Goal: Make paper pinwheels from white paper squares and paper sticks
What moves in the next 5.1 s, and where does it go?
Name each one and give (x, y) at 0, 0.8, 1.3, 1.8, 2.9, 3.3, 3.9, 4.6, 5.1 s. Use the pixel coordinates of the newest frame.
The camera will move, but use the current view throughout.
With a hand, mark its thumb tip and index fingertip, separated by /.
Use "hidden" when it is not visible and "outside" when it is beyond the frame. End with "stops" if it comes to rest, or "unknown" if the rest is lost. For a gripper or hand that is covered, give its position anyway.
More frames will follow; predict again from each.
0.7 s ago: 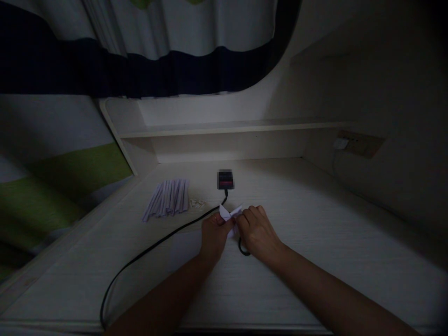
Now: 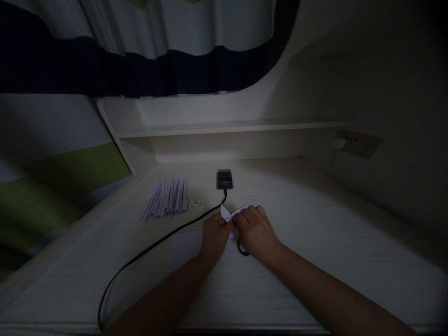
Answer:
white paper pinwheel head: (230, 217) (230, 213) (231, 212) (234, 214) (234, 216) (232, 212) (231, 215) (224, 209) (230, 211)
left hand: (236, 221)/(238, 218) (234, 216)/(231, 211) (235, 216)/(233, 215) (227, 212)/(225, 213) (232, 220)/(232, 212) (229, 219)/(233, 209) (235, 217)/(237, 219) (227, 209)/(229, 207) (232, 213)/(231, 209)
right hand: (239, 222)/(237, 224) (243, 214)/(241, 209) (241, 218)/(237, 210) (241, 215)/(241, 208) (240, 224)/(239, 205) (242, 218)/(243, 198) (241, 219)/(243, 200) (241, 213)/(240, 216) (240, 214)/(238, 212)

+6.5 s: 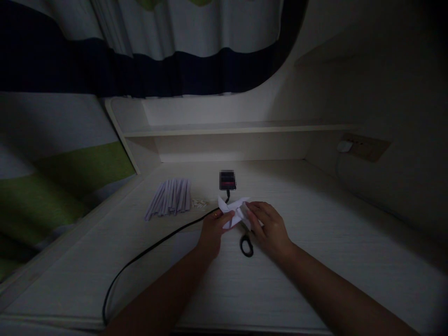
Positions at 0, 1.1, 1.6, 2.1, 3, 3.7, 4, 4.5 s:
white paper pinwheel head: (234, 211) (237, 214) (237, 212) (250, 203) (258, 198) (260, 196) (259, 197) (257, 201)
rolled white paper stick: hidden hidden hidden hidden (177, 174) (215, 188) (217, 189) (218, 210)
left hand: (235, 212)/(237, 209) (242, 220)/(244, 216) (241, 220)/(244, 213) (186, 200)/(183, 195) (183, 198)/(185, 197) (226, 217)/(230, 207) (226, 222)/(228, 203) (229, 215)/(226, 203)
right hand: (250, 214)/(242, 206) (243, 221)/(243, 224) (244, 219)/(243, 220) (257, 206)/(256, 206) (263, 199)/(262, 200) (263, 200)/(264, 198) (263, 200)/(264, 198) (261, 202)/(261, 201)

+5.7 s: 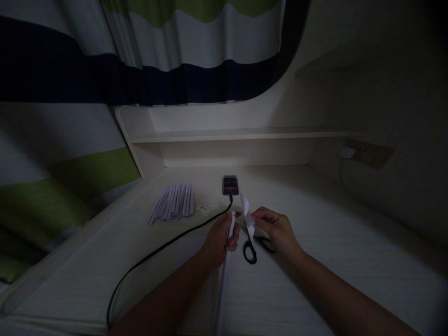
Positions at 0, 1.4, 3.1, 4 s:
white paper pinwheel head: (247, 217) (244, 221) (242, 224) (212, 199)
rolled white paper stick: (225, 273) (223, 282) (235, 280) (235, 252)
left hand: (233, 212)/(240, 216) (239, 219)/(238, 225) (243, 226)/(246, 226) (215, 207)/(216, 204)
right hand: (251, 219)/(252, 219) (249, 222)/(249, 225) (250, 228)/(247, 225) (228, 248)/(234, 250)

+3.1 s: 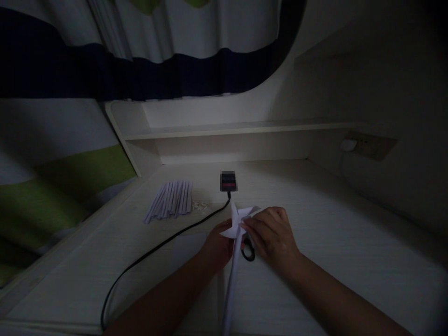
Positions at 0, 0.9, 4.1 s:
white paper pinwheel head: (239, 222) (202, 198) hidden
rolled white paper stick: (232, 280) (225, 255) hidden
left hand: (240, 224)/(243, 223) (211, 205)/(212, 202) (228, 212)/(227, 209)
right hand: (247, 226)/(244, 223) (225, 247)/(230, 248) unknown

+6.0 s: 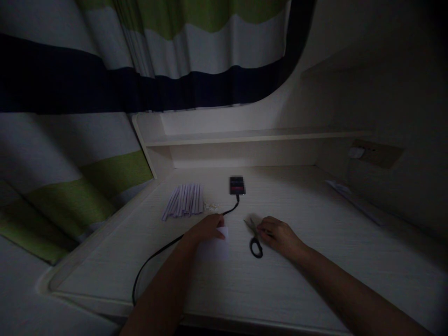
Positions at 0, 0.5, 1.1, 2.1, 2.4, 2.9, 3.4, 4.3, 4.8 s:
white paper square: (214, 245) (217, 243) (214, 245) (215, 246) (216, 246) (215, 244) (214, 245) (213, 243) (218, 232)
left hand: (223, 238)/(223, 228) (222, 214)/(224, 215) (213, 205)/(214, 207) (204, 202)/(206, 204) (213, 222)/(211, 222) (208, 257)/(205, 238) (208, 256)/(205, 235) (207, 254)/(205, 234) (209, 233)/(199, 242)
right hand: (259, 231)/(255, 233) (231, 262)/(227, 244) (222, 265)/(222, 248) (226, 251)/(228, 255) (223, 260)/(229, 258) (217, 252)/(222, 235) (218, 251)/(220, 233) (224, 232)/(222, 234) (230, 222)/(230, 223)

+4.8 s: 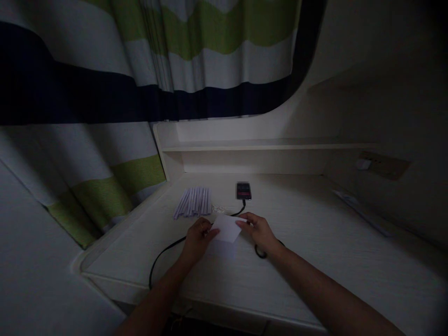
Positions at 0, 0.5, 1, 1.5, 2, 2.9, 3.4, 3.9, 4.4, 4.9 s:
white paper square: (227, 229) (266, 212) (268, 212) (260, 220) (231, 203) (237, 205) (247, 208) (245, 206) (239, 203) (255, 212)
black-handled scissors: (262, 246) (262, 246) (262, 246) (262, 246) (262, 234) (265, 223) (258, 231) (255, 230) (265, 212) (278, 210)
left hand: (218, 229)/(210, 236) (253, 218)/(247, 224) (236, 243)/(236, 231) (258, 221)/(260, 221) (235, 206)/(234, 209) (239, 209)/(240, 208) (251, 215)/(252, 213) (249, 211)/(248, 210) (240, 209)/(240, 207) (255, 218)/(260, 220)
right hand: (238, 221)/(237, 222) (279, 201)/(279, 209) (281, 204)/(280, 211) (270, 209)/(273, 217) (267, 231)/(268, 234) (270, 226)/(270, 225) (257, 226)/(257, 225) (256, 236)/(252, 222) (264, 222)/(262, 212) (268, 215)/(274, 209)

